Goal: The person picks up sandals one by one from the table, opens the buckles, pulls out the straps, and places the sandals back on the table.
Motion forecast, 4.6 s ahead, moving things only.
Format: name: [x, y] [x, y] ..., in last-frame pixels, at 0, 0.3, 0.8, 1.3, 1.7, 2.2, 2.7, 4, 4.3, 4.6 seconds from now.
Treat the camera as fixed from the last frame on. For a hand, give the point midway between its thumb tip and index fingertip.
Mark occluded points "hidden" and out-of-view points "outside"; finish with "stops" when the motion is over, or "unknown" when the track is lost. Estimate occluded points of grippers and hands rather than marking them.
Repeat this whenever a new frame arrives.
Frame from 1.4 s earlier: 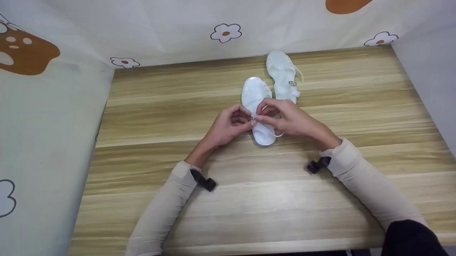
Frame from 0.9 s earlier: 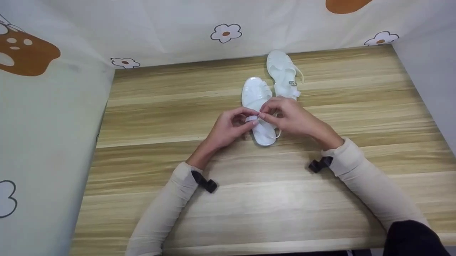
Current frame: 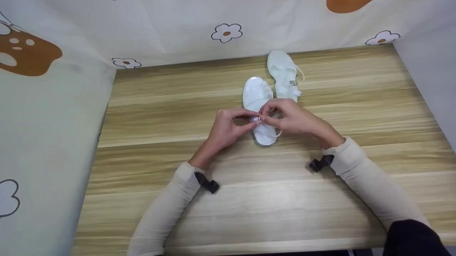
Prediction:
left hand: [257, 120] [258, 121] [257, 121] [256, 121] [255, 120] [255, 120] [255, 120] [243, 113] stops
right hand: [260, 122] [261, 123] [264, 124] [259, 121] [260, 120] [261, 117] [261, 114] [268, 114] [265, 116] [264, 115]

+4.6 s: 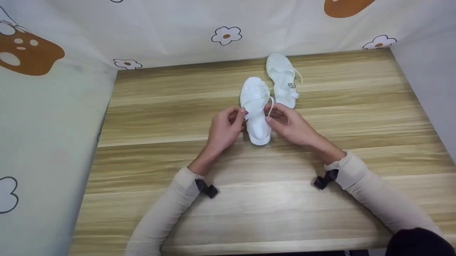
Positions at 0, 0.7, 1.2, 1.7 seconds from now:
white sandal: [256, 111] [248, 96] [246, 91] [246, 87]
left hand: [244, 114] [236, 101] [233, 94] [233, 89]
right hand: [262, 117] [255, 101] [252, 93] [253, 87]

